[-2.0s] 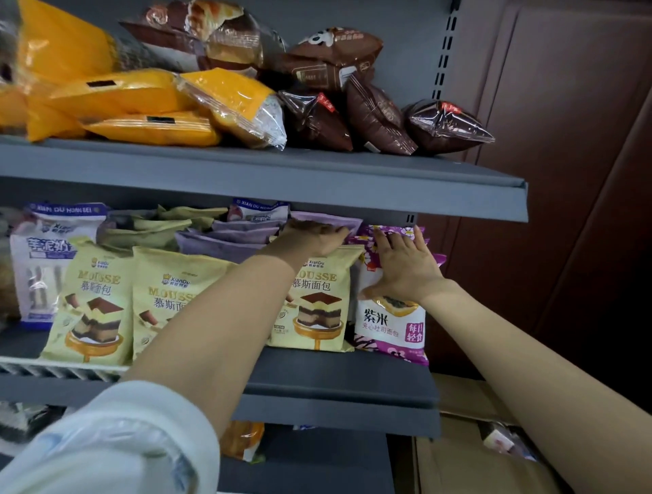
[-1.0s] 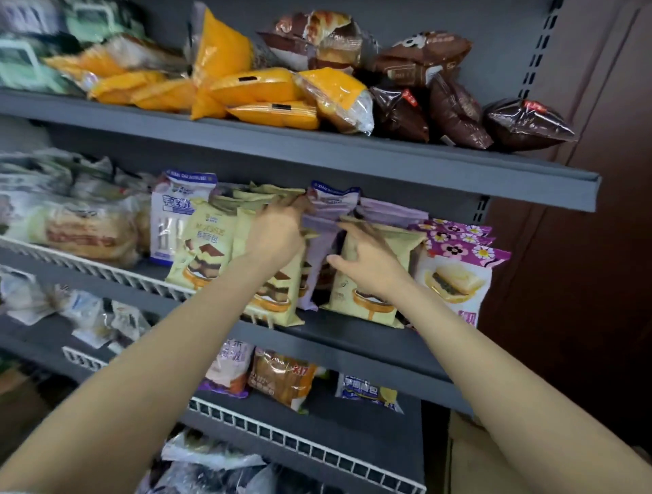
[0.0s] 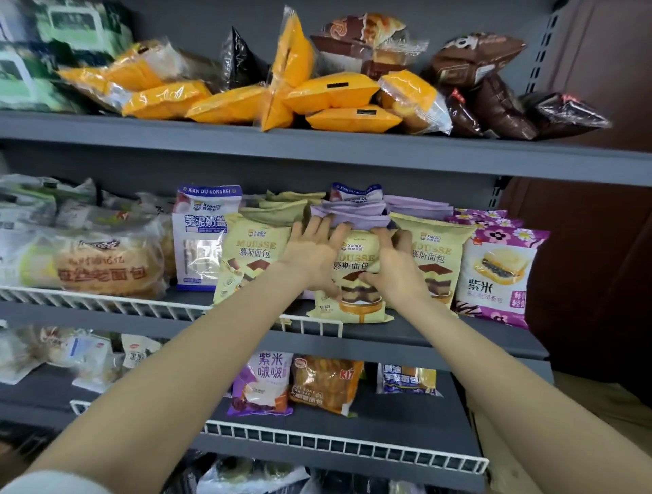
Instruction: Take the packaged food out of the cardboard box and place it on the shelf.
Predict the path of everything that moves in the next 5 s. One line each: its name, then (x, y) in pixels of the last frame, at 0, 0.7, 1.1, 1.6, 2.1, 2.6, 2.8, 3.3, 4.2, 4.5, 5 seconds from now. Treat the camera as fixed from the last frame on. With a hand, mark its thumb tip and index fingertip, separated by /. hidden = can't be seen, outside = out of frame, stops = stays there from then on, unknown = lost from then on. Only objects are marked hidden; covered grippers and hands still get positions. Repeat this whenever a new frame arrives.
pale yellow mousse bread packet: (250, 263) (250, 263) (250, 263) (250, 263) (250, 263) (254, 267) (253, 266) (265, 261) (262, 257) (245, 254) (260, 256)
blue and white taro bread packet: (206, 237) (206, 237) (206, 237) (206, 237) (206, 237) (206, 237) (206, 237) (206, 237) (205, 236) (212, 237) (223, 238)
left hand: (342, 293)/(346, 218) (320, 183)/(315, 203) (347, 224)/(338, 223) (341, 190)/(344, 200) (339, 192)/(339, 200) (251, 233)/(254, 200) (234, 301)/(238, 213) (254, 287)/(247, 213) (244, 256)/(245, 186) (194, 242)/(193, 179) (216, 240)/(221, 187)
right hand: (361, 275)/(374, 227) (354, 276)/(359, 217) (355, 277)/(360, 218) (359, 206)/(365, 185) (355, 210)/(355, 203) (260, 250)/(272, 209) (248, 290)/(259, 213) (279, 291)/(283, 230) (257, 265)/(271, 204) (217, 235)/(225, 176) (226, 247)/(241, 189)

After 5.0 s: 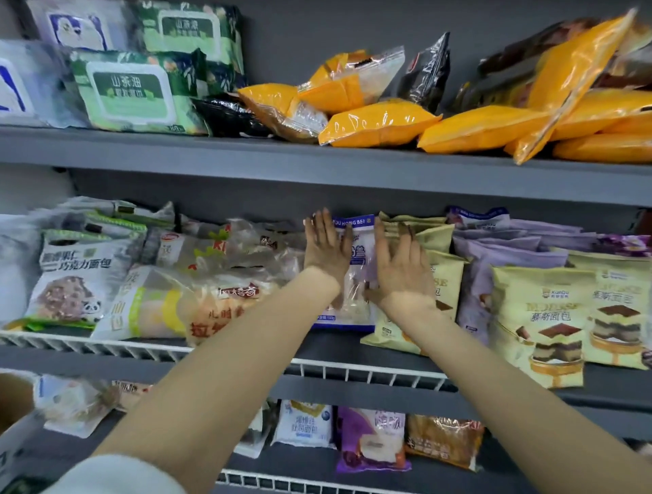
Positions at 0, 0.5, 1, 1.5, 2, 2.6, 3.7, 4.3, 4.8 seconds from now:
blue and white taro bread packet: (344, 273) (347, 263) (343, 268) (344, 266) (350, 257) stops
clear bag of round bread with red lettering: (234, 308) (234, 308) (234, 308) (234, 308) (238, 311) (232, 304) (233, 305) (207, 306) (207, 306)
clear and yellow pineapple bread packet: (145, 305) (145, 305) (145, 305) (145, 305) (145, 305) (145, 305) (145, 305) (143, 307) (161, 301)
left hand: (341, 276)/(347, 216) (345, 266)/(351, 210) (338, 213)/(337, 206) (318, 222)/(315, 221) (232, 257)/(216, 241) (223, 329)/(225, 258) (250, 231)/(252, 237) (154, 306)/(152, 276) (158, 315)/(172, 260)
right hand: (360, 286)/(382, 220) (365, 299)/(384, 242) (343, 264)/(351, 207) (343, 254)/(338, 227) (244, 331)/(263, 263) (234, 321)/(267, 260) (244, 259)/(262, 252) (189, 240)/(198, 243) (189, 253)/(204, 250)

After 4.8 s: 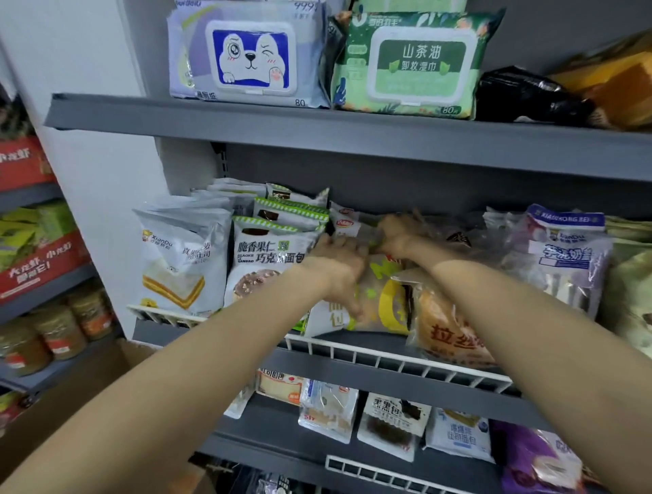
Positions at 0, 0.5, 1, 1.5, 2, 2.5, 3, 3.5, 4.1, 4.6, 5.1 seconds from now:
clear and yellow pineapple bread packet: (362, 300) (372, 270) (359, 277) (357, 270) (354, 273) (349, 265) stops
green and white panda chocolate bread packet: (268, 273) (268, 273) (268, 273) (276, 267) (275, 266) (279, 261) (281, 250) (276, 248) (258, 250) (233, 255) (233, 255)
white toast sandwich packet: (181, 265) (181, 265) (181, 265) (181, 265) (181, 265) (181, 265) (181, 265) (181, 265) (193, 263) (196, 268) (204, 267)
left hand: (362, 316)/(359, 255) (349, 298)/(355, 257) (361, 298)/(359, 228) (320, 255)/(319, 213) (281, 300)/(285, 220) (280, 288)/(281, 222) (281, 249)/(292, 192) (279, 251)/(274, 194) (163, 184)/(150, 168) (151, 187)/(183, 212) (154, 193)/(179, 197)
right hand: (367, 246)/(379, 243) (381, 238)/(377, 198) (366, 294)/(363, 225) (361, 292)/(364, 234) (318, 276)/(340, 237) (300, 209)/(305, 210) (305, 213)/(306, 212) (286, 258)/(297, 202) (215, 231)/(228, 197) (154, 265)/(185, 203) (163, 260)/(195, 203)

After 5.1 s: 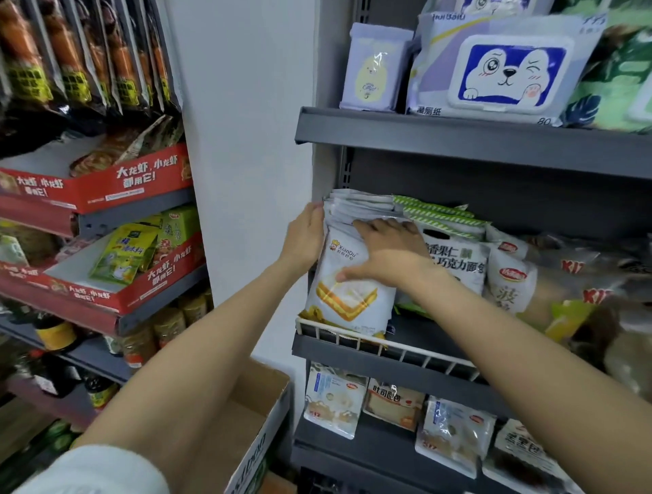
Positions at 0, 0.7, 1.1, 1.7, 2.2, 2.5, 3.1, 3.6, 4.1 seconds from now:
left hand: (320, 206)/(334, 210) (346, 311)/(345, 230) (345, 314)/(354, 226) (354, 314)/(373, 227) (354, 316)/(373, 227) (351, 206)/(352, 192) (356, 204)/(344, 221) (355, 221)/(359, 220) (341, 256)/(346, 229)
right hand: (334, 276)/(353, 217) (351, 244)/(376, 218) (361, 197)/(364, 203) (408, 298)/(412, 229) (400, 273)/(406, 210) (398, 220)/(392, 205) (384, 235)/(372, 214) (349, 253)/(363, 211) (360, 265)/(361, 223)

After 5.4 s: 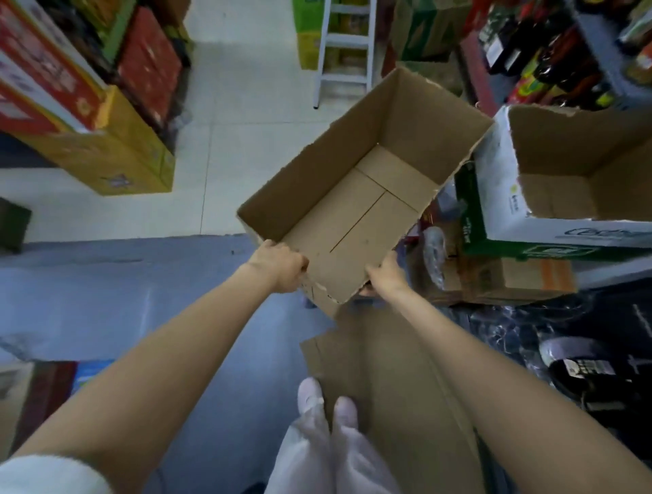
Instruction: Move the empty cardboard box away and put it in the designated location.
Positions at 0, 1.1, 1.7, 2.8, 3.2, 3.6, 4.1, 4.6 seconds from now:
brown cardboard box: (362, 188) (0, 311) outside outside stops
white and green cardboard box: (565, 183) (565, 183) (565, 183) (565, 183) (565, 183) (560, 200) (513, 206) (313, 178)
left hand: (293, 270)/(302, 266) outside outside (100, 211)/(116, 209) (429, 184)/(426, 178) (492, 182)/(537, 160) (494, 206)/(490, 197) (295, 206)/(289, 198)
right hand: (370, 266)/(387, 253) outside outside (150, 222)/(155, 212) (464, 220)/(471, 208) (518, 203)/(530, 198) (499, 219)/(495, 213) (345, 216)/(326, 211)

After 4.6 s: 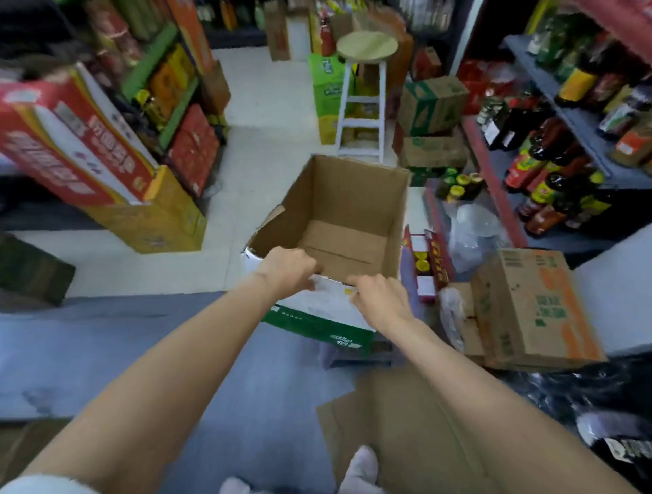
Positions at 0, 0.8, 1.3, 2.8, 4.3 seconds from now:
white and green cardboard box: (331, 244) outside outside outside outside
left hand: (316, 279)/(312, 271) outside outside outside outside
right hand: (361, 288)/(344, 283) outside outside outside outside

